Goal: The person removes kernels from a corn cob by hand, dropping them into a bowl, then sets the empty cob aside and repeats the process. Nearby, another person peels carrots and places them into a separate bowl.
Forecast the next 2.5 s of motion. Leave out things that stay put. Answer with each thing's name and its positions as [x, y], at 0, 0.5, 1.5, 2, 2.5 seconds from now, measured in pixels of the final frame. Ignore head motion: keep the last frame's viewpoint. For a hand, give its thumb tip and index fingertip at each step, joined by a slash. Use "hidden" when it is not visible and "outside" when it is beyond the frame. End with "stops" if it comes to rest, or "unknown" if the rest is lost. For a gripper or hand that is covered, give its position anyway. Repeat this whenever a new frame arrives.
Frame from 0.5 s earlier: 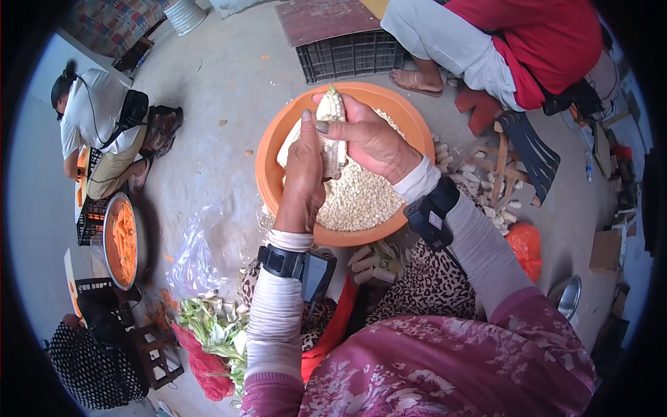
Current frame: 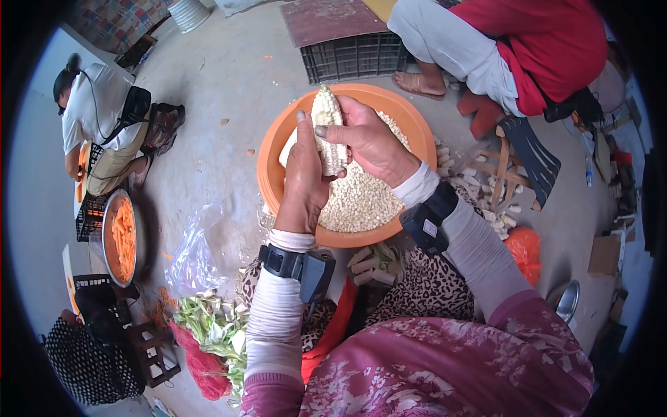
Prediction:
right hand: [326, 111]/[315, 108] [329, 110]/[318, 109] [328, 116]/[319, 109] [335, 102]/[326, 108] [340, 99]/[323, 103]

